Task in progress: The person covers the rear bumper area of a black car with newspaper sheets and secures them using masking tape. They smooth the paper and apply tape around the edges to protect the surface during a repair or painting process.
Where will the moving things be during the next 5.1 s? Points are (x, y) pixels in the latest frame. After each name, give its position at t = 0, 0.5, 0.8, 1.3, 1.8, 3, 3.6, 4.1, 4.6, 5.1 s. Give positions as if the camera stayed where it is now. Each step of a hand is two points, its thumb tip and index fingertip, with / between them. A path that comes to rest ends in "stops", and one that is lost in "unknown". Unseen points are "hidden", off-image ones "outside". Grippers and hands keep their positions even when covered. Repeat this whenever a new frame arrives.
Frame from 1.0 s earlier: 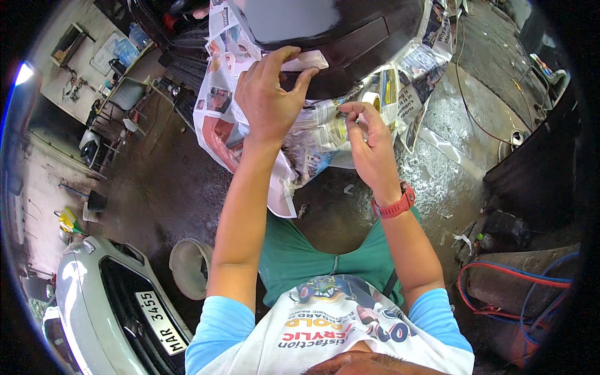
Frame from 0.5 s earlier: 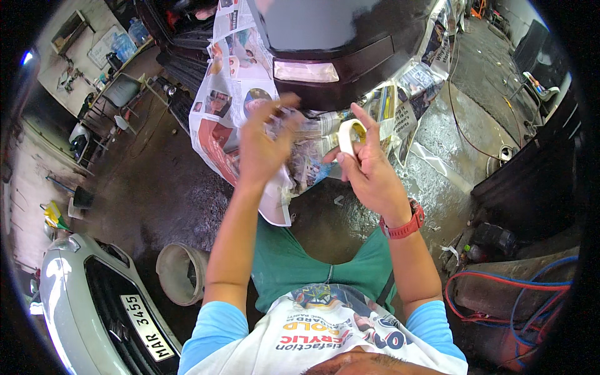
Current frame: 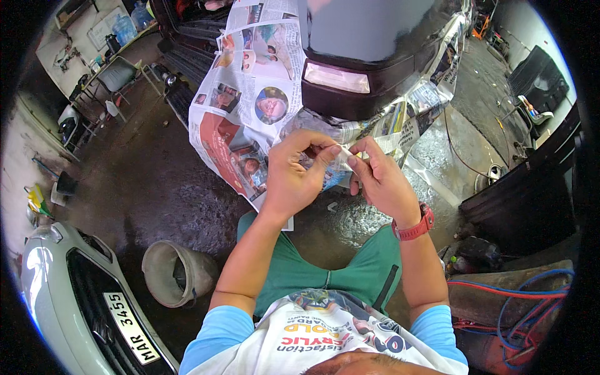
roll of masking tape: (349, 156) (403, 90) (415, 69) (387, 49) (395, 85) (383, 73) (383, 70) (384, 71) (384, 78) (391, 88)
strip of masking tape: hidden (334, 94) (325, 76) (317, 75) (321, 73) (318, 74) (320, 74) (323, 74) (322, 74) (334, 77)
left hand: (333, 145)/(327, 143) (319, 90)/(322, 95) (306, 76)/(304, 65) (304, 69)/(302, 53) (302, 69)/(312, 63) (302, 71)/(309, 63) (302, 72)/(301, 61) (306, 71)/(305, 66) (300, 63)/(312, 67) (320, 64)/(311, 67)
right hand: (350, 164)/(349, 153) (348, 111)/(336, 97) (351, 76)/(345, 73) (331, 59)/(327, 54) (339, 78)/(335, 74) (335, 70)/(338, 57) (339, 88)/(334, 71) (338, 88)/(332, 69) (337, 89)/(333, 70) (338, 94)/(339, 72)

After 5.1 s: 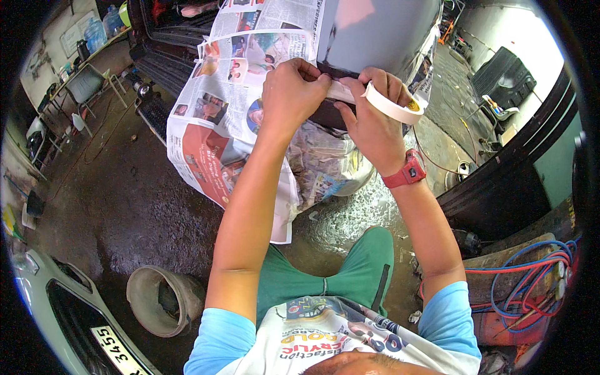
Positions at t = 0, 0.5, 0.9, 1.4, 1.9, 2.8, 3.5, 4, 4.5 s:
roll of masking tape: (394, 103) (413, 134) (427, 176) (419, 195) (415, 195) (412, 206) (405, 215) (389, 216) (366, 210)
left hand: (324, 78)/(313, 80) (320, 67)/(302, 61) (329, 84)/(300, 69) (326, 91)/(321, 82) (331, 123)/(325, 96) (313, 106)/(303, 89) (344, 120)/(342, 84) (341, 122)/(354, 86) (358, 212)/(357, 192)
right hand: (342, 107)/(348, 87) (347, 124)/(367, 100) (371, 156)/(388, 141) (375, 184)/(388, 173) (369, 187)/(381, 175) (369, 196)/(381, 187) (369, 205)/(380, 198) (357, 211)/(367, 203) (361, 219)/(369, 188)

